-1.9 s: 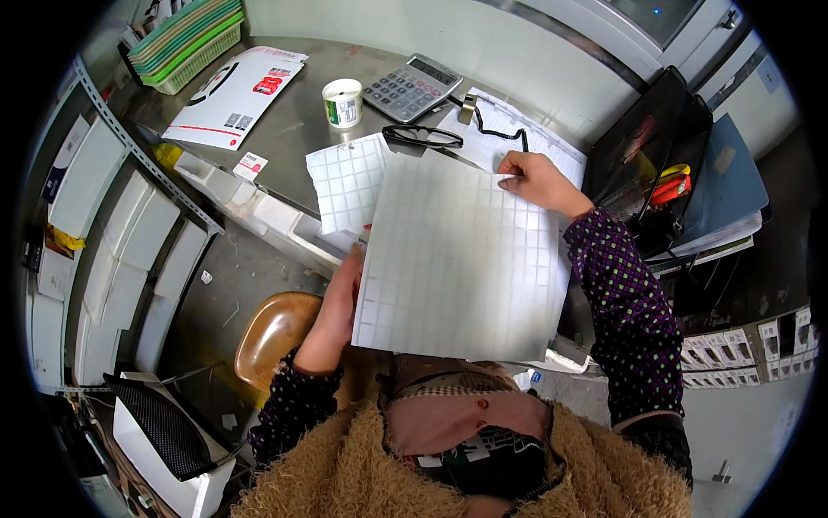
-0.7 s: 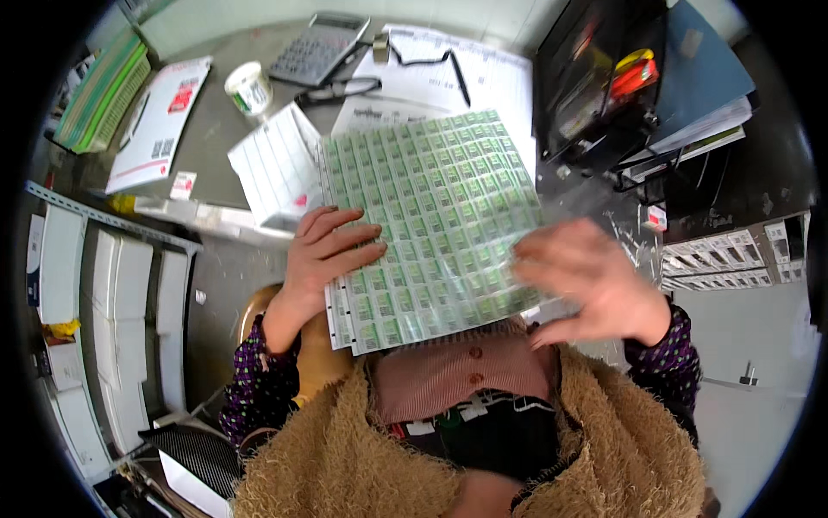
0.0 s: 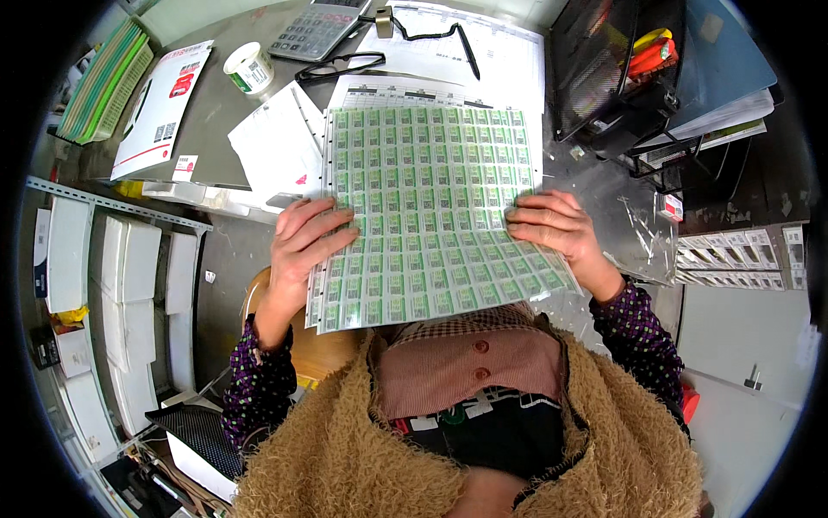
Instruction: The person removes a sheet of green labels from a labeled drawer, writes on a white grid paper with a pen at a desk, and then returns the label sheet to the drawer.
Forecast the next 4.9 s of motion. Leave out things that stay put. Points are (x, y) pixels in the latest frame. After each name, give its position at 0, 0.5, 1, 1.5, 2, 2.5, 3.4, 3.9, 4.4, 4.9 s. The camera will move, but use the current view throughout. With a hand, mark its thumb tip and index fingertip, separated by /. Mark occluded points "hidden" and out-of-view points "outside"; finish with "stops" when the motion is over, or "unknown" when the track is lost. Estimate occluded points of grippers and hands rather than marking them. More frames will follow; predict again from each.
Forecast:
large stack of green label sheets with white backs: (433, 214) (434, 169) (440, 137) (428, 68) (438, 103) (547, 113) (211, 125) (207, 118) (211, 100) (209, 97)
left hand: (342, 251)/(348, 227) (342, 199)/(314, 164) (370, 165)/(397, 131) (378, 71)/(387, 50) (390, 106)/(402, 87) (497, 257)/(500, 237) (192, 135)/(162, 124) (247, 97)/(236, 82) (249, 83)/(244, 69) (285, 131)/(278, 107)
right hand: (524, 246)/(513, 227) (530, 185)/(547, 162) (506, 188)/(507, 138) (504, 98)/(480, 98) (502, 9)/(475, 33) (655, 54)/(623, 48) (523, 112)/(520, 111) (514, 124)/(513, 127) (508, 127)/(507, 134) (507, 123)/(506, 129)

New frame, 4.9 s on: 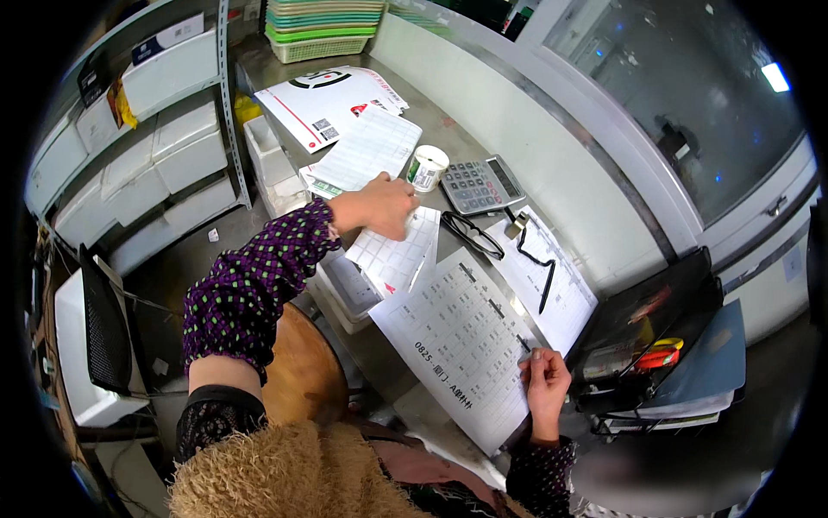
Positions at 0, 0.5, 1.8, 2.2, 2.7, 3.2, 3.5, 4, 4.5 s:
small folded white label sheets: (395, 250) (406, 251) (393, 183) (369, 180) stops
left hand: (399, 233)/(408, 211) (412, 213)/(422, 205) (405, 154)/(399, 128) (454, 273)/(461, 247) (453, 273)/(453, 247) (453, 268)/(452, 247) (451, 266)/(448, 246) (447, 268)/(448, 250) (444, 269)/(443, 250)
right hand: (536, 352)/(532, 355) (535, 353)/(530, 357) (543, 349)/(540, 348) (540, 350)/(536, 349) (540, 351)/(536, 348) (543, 350)/(539, 353) (549, 353)/(544, 368) (537, 359)/(537, 384) (526, 363)/(528, 389)

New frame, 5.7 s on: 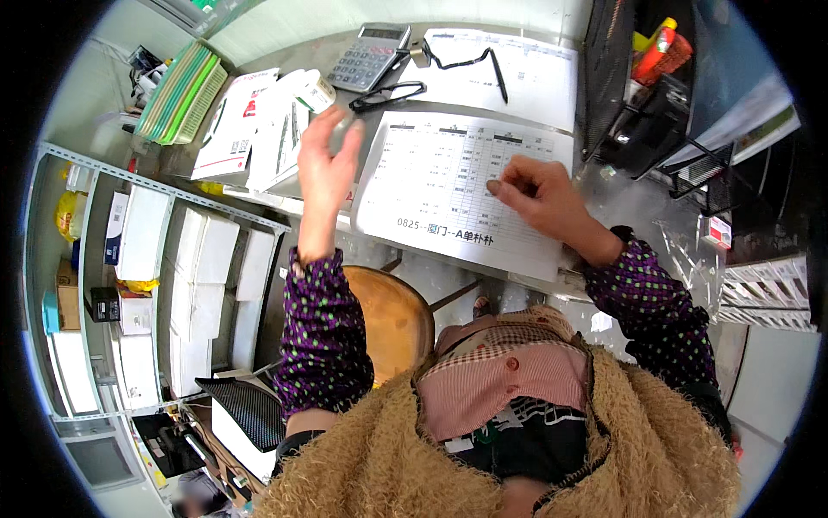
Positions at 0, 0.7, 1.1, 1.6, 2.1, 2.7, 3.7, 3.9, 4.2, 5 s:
left hand: (358, 132)/(342, 116) (677, 305)/(680, 266) (652, 293)/(673, 258) (628, 279)/(654, 249) (624, 270)/(657, 246) (621, 274)/(647, 241) (617, 280)/(633, 245) (614, 274)/(627, 239) (613, 278)/(635, 244) (584, 282)/(602, 244)
right hand: (493, 188)/(508, 195) (670, 388)/(667, 407) (691, 398)/(684, 417) (675, 401)/(667, 418) (697, 401)/(686, 422) (757, 382)/(748, 393) unknown

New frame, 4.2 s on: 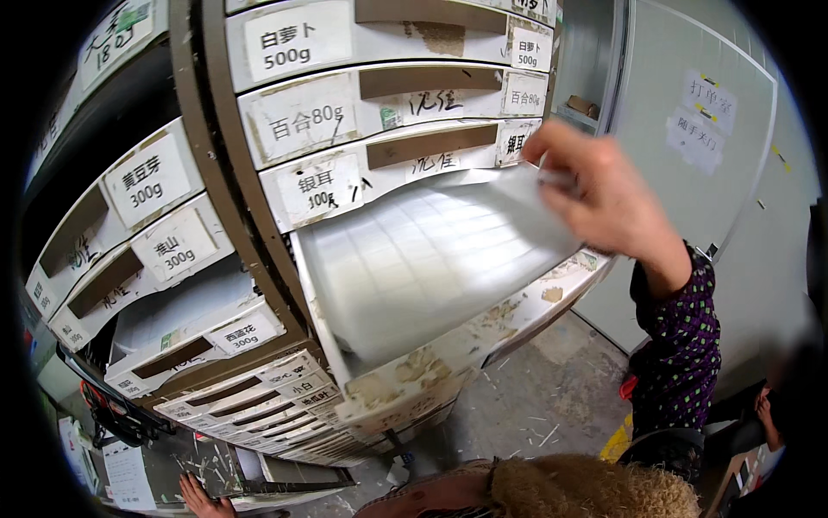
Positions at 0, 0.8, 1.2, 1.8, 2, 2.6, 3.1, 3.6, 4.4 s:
green label sheet with white grid back: hidden hidden hidden hidden hidden hidden (472, 245) (394, 257) (422, 294)
green label sheet with white grid back: (433, 259) (399, 260) (402, 260) (385, 260) (419, 243) (390, 240) (436, 203) (406, 181) (427, 147)
left hand: (219, 494)/(188, 473) (210, 504)/(182, 481) (211, 500)/(183, 476) (289, 394)/(264, 288) (348, 333)/(402, 249) (362, 328)/(373, 230) (366, 197)/(349, 189) (340, 171)/(325, 172) (336, 123)/(322, 132)
right hand: (550, 189)/(540, 161) (525, 244)/(521, 204) (528, 246)/(518, 196) (535, 213)/(516, 191) (535, 212)/(516, 193) (514, 259)/(503, 246) (531, 221)/(536, 212) (522, 213)/(532, 209) (606, 243)/(603, 242)

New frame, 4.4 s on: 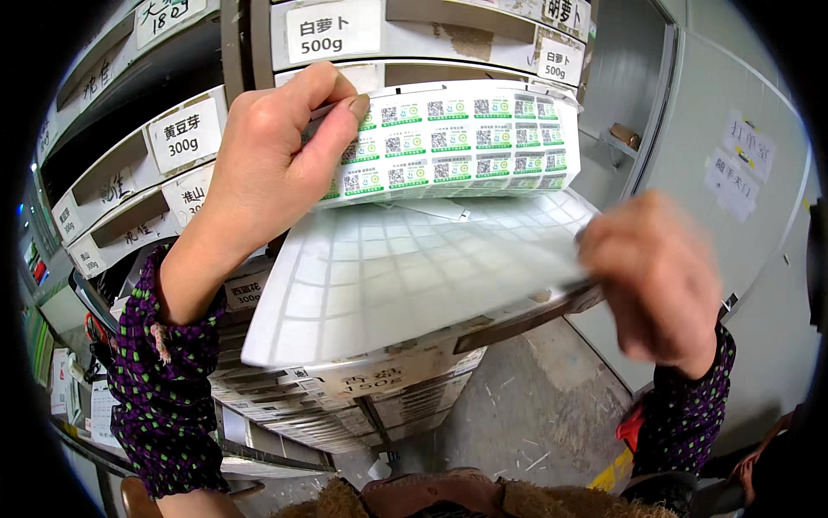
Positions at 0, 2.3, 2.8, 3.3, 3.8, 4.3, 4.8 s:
white labeled drawer: (459, 343) (489, 170) hidden hidden hidden hidden hidden
green label sheet with white grid back: (408, 278) outside hidden (99, 435) (105, 430) stops
black pen on a coiled cord: hidden (115, 349) (115, 349) (115, 349) (123, 333) (129, 329) (108, 373)
right hand: (604, 259)/(598, 255) (483, 125)/(518, 102) (127, 420)/(110, 412) (121, 361)/(125, 355) (129, 345)/(134, 337) (131, 331)/(135, 318) (104, 355)/(108, 357)

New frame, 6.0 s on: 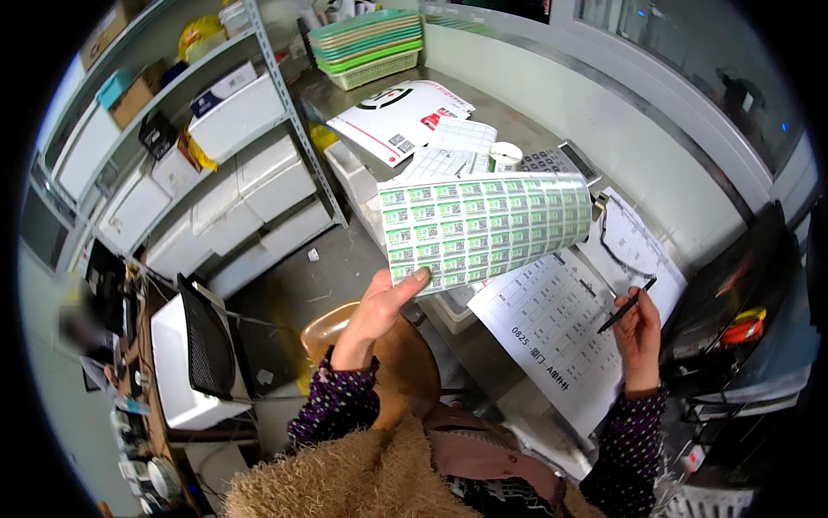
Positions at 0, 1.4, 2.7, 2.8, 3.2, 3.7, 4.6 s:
green label sheet with white grid back: (481, 228) (487, 238) (519, 330) (521, 330) (514, 327) (511, 325) (509, 320)
black pen on a coiled cord: (626, 306) (621, 305) (630, 296) (618, 283) (596, 287) stops
left hand: (423, 273)/(438, 259) (414, 273)/(430, 263) (475, 407)/(520, 388) (485, 415)/(528, 388) (496, 417)/(532, 374) stops
right hand: (645, 290)/(634, 291) (640, 288)/(629, 290) (647, 275)/(614, 280) (614, 262)/(600, 273) (572, 275)/(571, 274) (572, 274)/(576, 283) (571, 278)/(576, 286)

